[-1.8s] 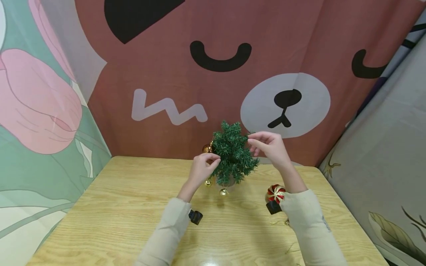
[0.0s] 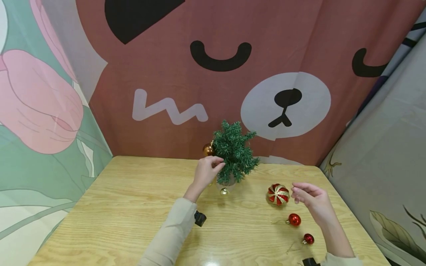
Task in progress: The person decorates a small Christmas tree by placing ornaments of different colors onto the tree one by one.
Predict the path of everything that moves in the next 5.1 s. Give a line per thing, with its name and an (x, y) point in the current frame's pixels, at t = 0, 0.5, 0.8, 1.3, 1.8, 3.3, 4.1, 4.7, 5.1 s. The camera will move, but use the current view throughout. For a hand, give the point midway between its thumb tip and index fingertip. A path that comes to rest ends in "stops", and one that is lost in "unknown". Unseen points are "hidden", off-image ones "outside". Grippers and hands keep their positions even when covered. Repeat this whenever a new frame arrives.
small dark red ball ornament: (309, 239) (309, 239) (309, 239) (309, 239) (309, 239) (308, 238) (307, 238) (301, 232) (289, 224)
right hand: (296, 188) (305, 208) (309, 217) (312, 224) (314, 232) (310, 235) (310, 237) (304, 232) (291, 223)

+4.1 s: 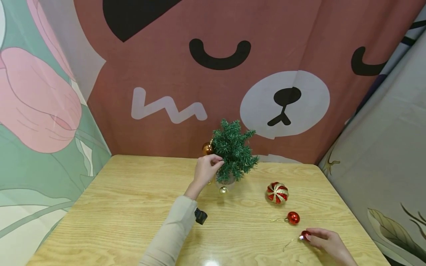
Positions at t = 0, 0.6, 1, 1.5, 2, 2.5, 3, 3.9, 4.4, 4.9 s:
small dark red ball ornament: (306, 236) (300, 230) (288, 223) (279, 218) (270, 209) (261, 200) (254, 194) (244, 183) (240, 177) (238, 174)
right hand: (309, 235) (302, 230) (290, 221) (281, 217) (272, 208) (264, 200) (258, 193) (248, 183) (243, 177) (242, 174)

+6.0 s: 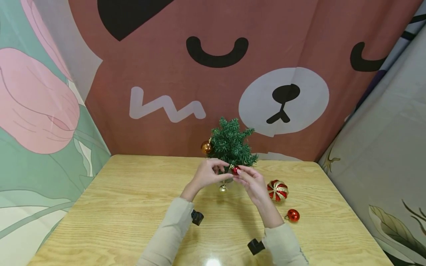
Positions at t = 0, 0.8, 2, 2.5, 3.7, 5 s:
small dark red ball ornament: (236, 171) (239, 171) (231, 180) (219, 179) (218, 174) (218, 172)
left hand: (233, 172) (228, 171) (228, 161) (228, 161) (227, 156) (224, 155)
right hand: (240, 170) (244, 170) (236, 180) (234, 181) (226, 155) (228, 157)

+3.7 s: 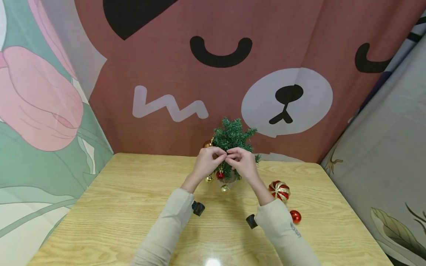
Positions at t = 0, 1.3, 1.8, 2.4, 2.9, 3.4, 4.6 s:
left hand: (229, 156) (226, 155) (226, 156) (226, 157) (230, 159) (236, 163) (237, 162)
right hand: (228, 155) (230, 157) (230, 158) (243, 157) (255, 163) (265, 173) (291, 199)

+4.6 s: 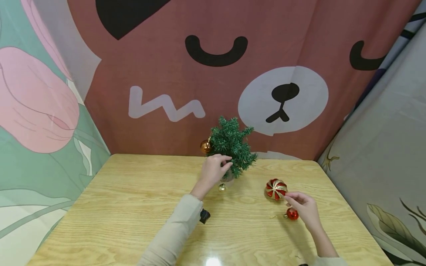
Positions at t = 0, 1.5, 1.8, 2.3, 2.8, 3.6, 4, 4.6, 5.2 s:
medium shiny red ball ornament: (292, 214) (292, 214) (292, 213) (292, 213) (291, 213) (287, 210) (284, 205) (277, 199) (266, 193)
right hand: (288, 197) (299, 212) (298, 213) (295, 214) (295, 215) (291, 211) (288, 206) (281, 200) (270, 194)

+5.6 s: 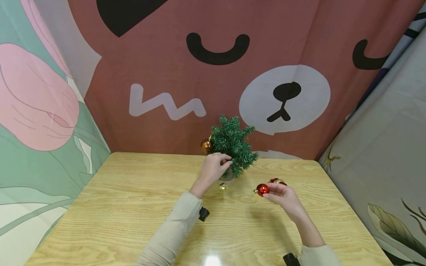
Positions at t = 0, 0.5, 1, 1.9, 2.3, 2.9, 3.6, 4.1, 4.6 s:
medium shiny red ball ornament: (263, 190) (259, 184) (252, 176) (248, 170) (247, 168) (247, 168) (248, 169) (249, 174) (244, 177)
left hand: (234, 161) (234, 160) (234, 160) (234, 161) (235, 161) (240, 166) (238, 171) (235, 166) (239, 165)
right hand: (267, 190) (262, 185) (256, 178) (250, 170) (250, 167) (249, 167) (252, 168) (253, 174) (248, 178)

